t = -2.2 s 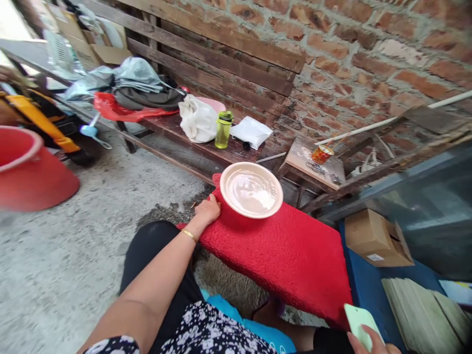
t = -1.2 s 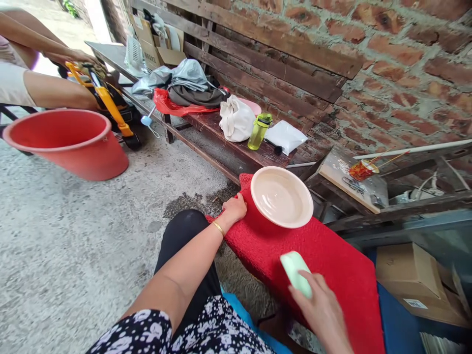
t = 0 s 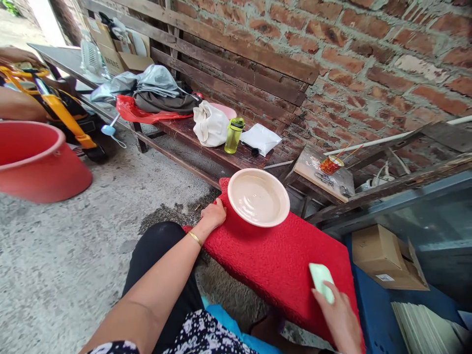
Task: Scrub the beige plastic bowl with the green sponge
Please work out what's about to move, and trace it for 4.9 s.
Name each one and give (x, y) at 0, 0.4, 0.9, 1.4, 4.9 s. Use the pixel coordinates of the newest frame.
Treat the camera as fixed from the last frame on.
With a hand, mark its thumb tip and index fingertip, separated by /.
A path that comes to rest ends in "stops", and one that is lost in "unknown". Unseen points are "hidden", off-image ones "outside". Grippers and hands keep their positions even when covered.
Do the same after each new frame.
pale green scrub brush: (322, 281) (274, 248) (354, 291) (324, 263) (316, 233)
right hand: (318, 288)/(321, 285) (274, 260)/(275, 251) (346, 284)/(352, 291) (320, 268)/(324, 266) (311, 236)/(314, 235)

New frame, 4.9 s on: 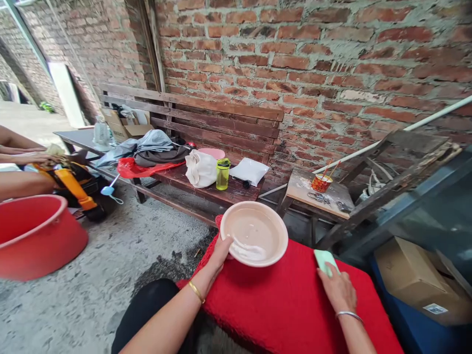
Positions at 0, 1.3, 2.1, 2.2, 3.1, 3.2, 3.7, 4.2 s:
pale green scrub brush: (326, 263) (346, 291) (289, 243) (316, 250) (394, 313) (352, 297) (426, 353) (342, 315)
right hand: (321, 267)/(326, 265) (338, 292)/(345, 289) (290, 253)/(290, 247) (314, 262)/(315, 255) (383, 318)/(388, 316) (350, 308)/(351, 300) (412, 348)/(415, 345) (344, 340)/(341, 322)

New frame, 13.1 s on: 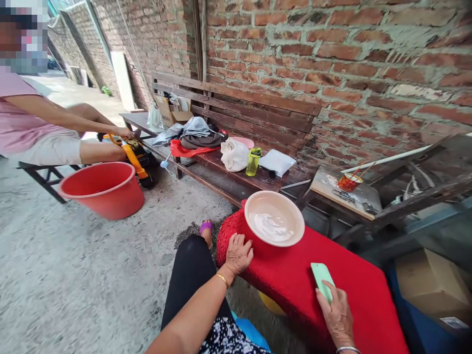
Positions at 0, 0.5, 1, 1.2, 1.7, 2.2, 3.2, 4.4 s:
pale green scrub brush: (323, 280) (323, 279) (322, 281) (321, 281) (306, 282) (378, 344) outside outside
left hand: (251, 248)/(252, 242) (250, 248)/(251, 243) (265, 290)/(277, 269) (265, 294)/(281, 268) (271, 292)/(283, 266) (272, 291)/(284, 267) (271, 291)/(283, 267) (282, 236)/(279, 236)
right hand: (318, 290)/(322, 283) (319, 290)/(321, 281) (318, 290)/(320, 281) (317, 290)/(319, 281) (301, 292)/(305, 282) (361, 341)/(368, 342) outside outside

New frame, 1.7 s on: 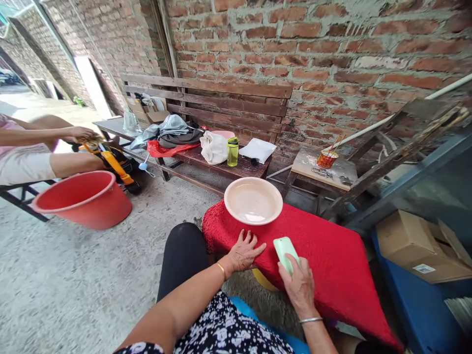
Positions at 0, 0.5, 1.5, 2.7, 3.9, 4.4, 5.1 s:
pale green scrub brush: (286, 254) (348, 294) (378, 330) (354, 304) (363, 312) (327, 301) (385, 332)
left hand: (257, 268)/(266, 244) (257, 268)/(267, 244) (257, 268)/(266, 245) (259, 215)/(258, 216) (321, 302)/(331, 308) (263, 278)/(277, 258) (263, 276)/(279, 258)
right hand: (281, 263)/(286, 254) (333, 294)/(342, 294) (364, 328)/(374, 332) (348, 308)/(354, 308) (350, 311)/(353, 315) (324, 310)/(329, 309) (368, 330)/(380, 335)

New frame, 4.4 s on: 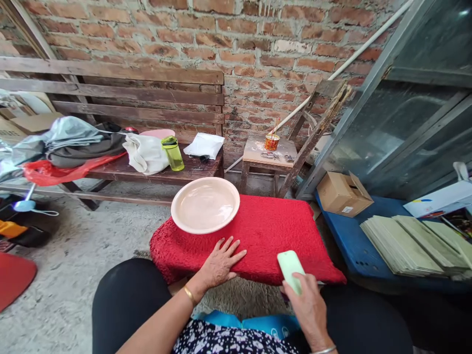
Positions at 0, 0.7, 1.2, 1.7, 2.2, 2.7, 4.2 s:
pale green scrub brush: (292, 270) (332, 273) (328, 273) (298, 259) (234, 254) (252, 238) (272, 247)
left hand: (237, 278)/(245, 252) (236, 276)/(247, 251) (238, 277)/(247, 251) (241, 278)/(244, 248) (224, 248)/(225, 237) (225, 250)/(224, 239) (202, 241)/(206, 234)
right hand: (291, 281)/(295, 276) (322, 279)/(330, 277) (318, 277)/(325, 274) (294, 272)/(297, 266) (237, 263)/(240, 257) (250, 247)/(257, 243) (268, 254)/(275, 252)

